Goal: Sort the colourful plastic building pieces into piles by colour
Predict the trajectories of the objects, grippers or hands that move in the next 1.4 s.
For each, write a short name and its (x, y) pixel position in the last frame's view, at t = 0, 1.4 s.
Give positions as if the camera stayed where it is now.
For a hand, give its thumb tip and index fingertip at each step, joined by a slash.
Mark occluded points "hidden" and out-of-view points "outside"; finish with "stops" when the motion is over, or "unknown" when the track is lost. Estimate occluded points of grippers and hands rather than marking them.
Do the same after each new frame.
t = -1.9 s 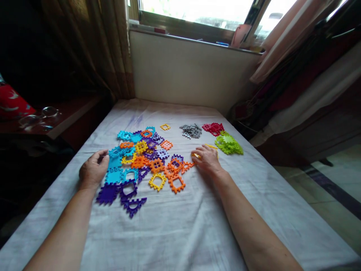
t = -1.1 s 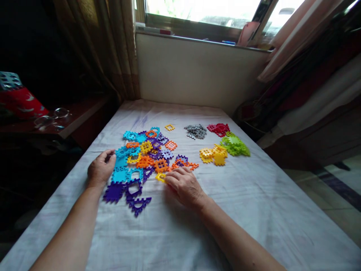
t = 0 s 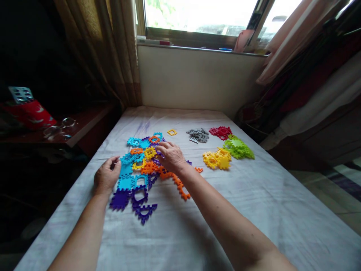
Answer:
left hand: (119, 162)/(119, 158) (106, 159)/(105, 155)
right hand: (158, 157)/(154, 150) (198, 152)/(198, 148)

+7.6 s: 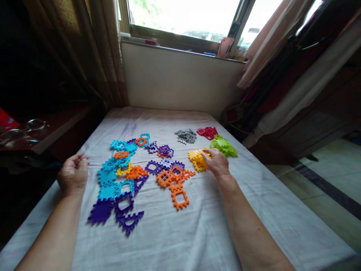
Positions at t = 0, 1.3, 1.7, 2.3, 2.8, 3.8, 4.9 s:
pile of yellow pieces: (199, 159) (201, 158) (198, 154) (195, 150) (197, 153) stops
pile of grey pieces: (186, 136) (186, 136) (186, 136) (186, 136) (186, 136) (183, 135) (182, 128)
right hand: (204, 153)/(202, 152) (195, 164)/(201, 154) (191, 158)/(198, 148) (192, 154)/(198, 145) (162, 169)/(157, 166) (183, 144)/(188, 130) (201, 153)/(202, 142)

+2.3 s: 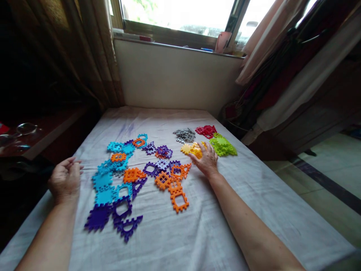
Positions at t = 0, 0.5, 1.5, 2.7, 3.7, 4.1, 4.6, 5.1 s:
pile of yellow pieces: (194, 150) (196, 153) (196, 153) (196, 153) (192, 143) stops
pile of grey pieces: (184, 135) (184, 135) (182, 135) (181, 128) stops
heap of blue, purple and orange pieces: (135, 178) (135, 178) (135, 178) (135, 178) (135, 178) (138, 177) (142, 170) (145, 174)
left hand: (78, 164)/(74, 158) (71, 115)/(77, 117) (72, 158)/(68, 154) (78, 158)/(75, 155) (81, 158)/(78, 155) (101, 178)/(93, 162) (143, 195)/(128, 171) (111, 137)/(86, 109)
right hand: (191, 154)/(197, 145) (159, 171)/(154, 168) (181, 144)/(187, 129) (200, 153)/(201, 142) (184, 154)/(187, 143) (177, 212)/(173, 178) (161, 183)/(164, 167) (177, 172)/(173, 168)

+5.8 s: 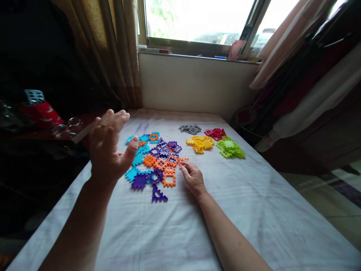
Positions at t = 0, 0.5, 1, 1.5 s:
left hand: (136, 141)/(129, 115) (160, 189)/(159, 166) (132, 162)/(128, 157) (129, 162)/(127, 157)
right hand: (182, 167)/(179, 164) (181, 167)/(178, 164) (193, 165)/(190, 158) (182, 164)/(183, 154)

